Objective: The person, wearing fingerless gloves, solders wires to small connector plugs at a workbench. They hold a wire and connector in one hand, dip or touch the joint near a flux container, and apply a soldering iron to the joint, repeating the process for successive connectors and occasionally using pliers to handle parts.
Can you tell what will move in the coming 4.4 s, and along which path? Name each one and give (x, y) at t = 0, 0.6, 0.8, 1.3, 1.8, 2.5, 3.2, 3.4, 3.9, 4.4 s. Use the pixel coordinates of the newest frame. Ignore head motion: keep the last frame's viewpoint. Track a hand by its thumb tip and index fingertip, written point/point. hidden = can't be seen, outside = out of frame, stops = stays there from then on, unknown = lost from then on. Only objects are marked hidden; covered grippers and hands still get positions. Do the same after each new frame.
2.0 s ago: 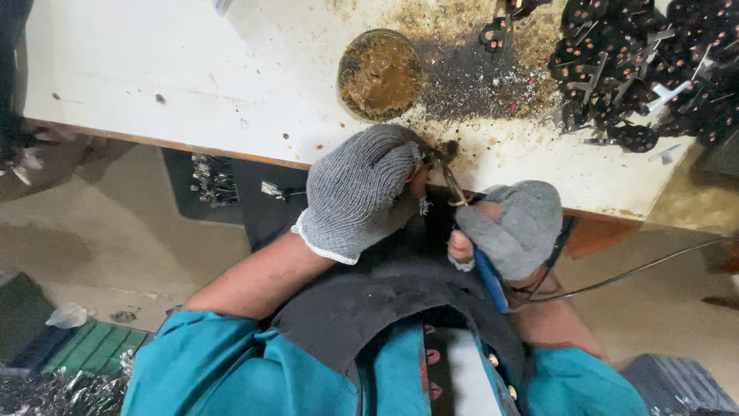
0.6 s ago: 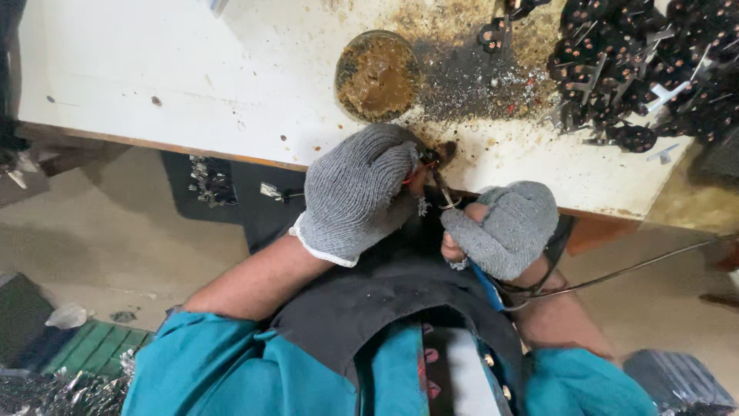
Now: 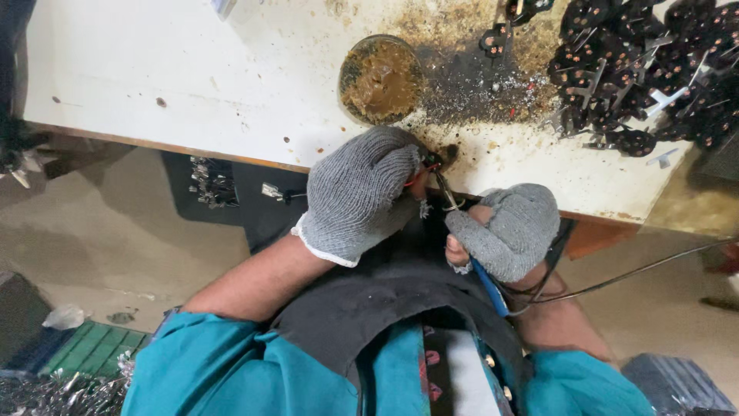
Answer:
blue-handled soldering iron: (473, 254) (607, 200) (641, 152) (586, 196) (538, 206) (504, 207) (497, 213) (502, 190) (471, 195) (506, 193)
round black connector plug: hidden hidden hidden (525, 130) (473, 167) (453, 170) (454, 178) (471, 142) stops
left hand: (420, 187)/(419, 158) (420, 175)/(410, 164) (420, 175)/(408, 168) (422, 181)/(416, 163) stops
right hand: (447, 234)/(451, 224) (550, 160)/(609, 159) (586, 98)/(668, 88) (533, 147)/(544, 152) (486, 175)/(493, 176) (466, 173)/(464, 163) (459, 187)/(461, 176) (482, 147)/(487, 142) (461, 184)/(459, 175) (470, 147)/(477, 151)

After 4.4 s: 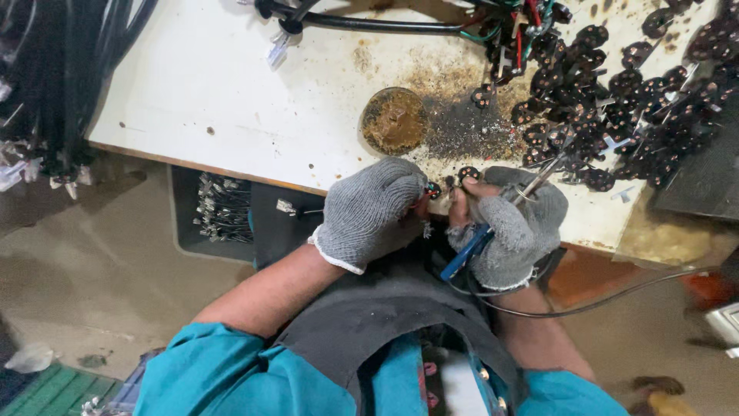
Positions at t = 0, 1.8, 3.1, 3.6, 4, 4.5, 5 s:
blue-handled soldering iron: (497, 222) (492, 226) (480, 220) (474, 222) (479, 231) (491, 223) (545, 256)
black cable with round connector: (421, 196) hidden outside outside outside outside hidden
round black connector plug: (469, 176) (470, 180) (453, 179) (449, 182) stops
black cable with red and green wires: hidden hidden hidden hidden hidden outside (413, 242)
left hand: (420, 206)/(420, 191) (549, 111)/(629, 55) (323, 26)/(323, 14) (524, 99)/(527, 81) (127, 90)/(113, 70) (3, 55)/outside (392, 249)/(393, 237)
right hand: (465, 182)/(471, 185) (510, 174)/(504, 166) (455, 190)/(463, 184) (455, 197)/(460, 187) (448, 196)/(464, 191) (442, 195)/(462, 188) (457, 245)/(463, 226)

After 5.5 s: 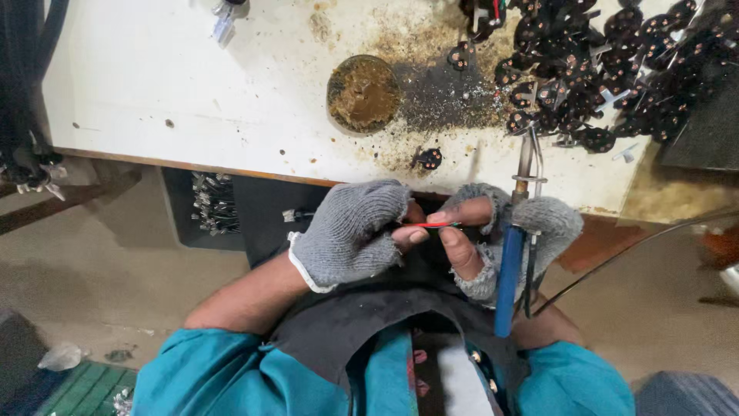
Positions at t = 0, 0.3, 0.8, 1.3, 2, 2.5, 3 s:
blue-handled soldering iron: (515, 237) (496, 226) (512, 206) (512, 206) (501, 200) (488, 203) (482, 210)
round black connector plug: (430, 158) (430, 158) (430, 158) (430, 158) (433, 160) (432, 163) (415, 173)
black cable with red and green wires: (410, 225) (394, 251) (399, 210) (401, 200) (307, 140) (313, 138) (377, 195)
left hand: (418, 241)/(407, 226) (400, 278)/(398, 248) (412, 229)/(397, 202) (407, 221)/(399, 183) (335, 141)/(319, 142) (337, 140)/(318, 141) (385, 202)/(377, 190)
right hand: (446, 224)/(441, 220) (428, 240)/(428, 233) (423, 221)/(428, 213) (427, 216)/(437, 207) (452, 170)/(462, 170) (439, 185)/(455, 180) (423, 211)/(445, 182)

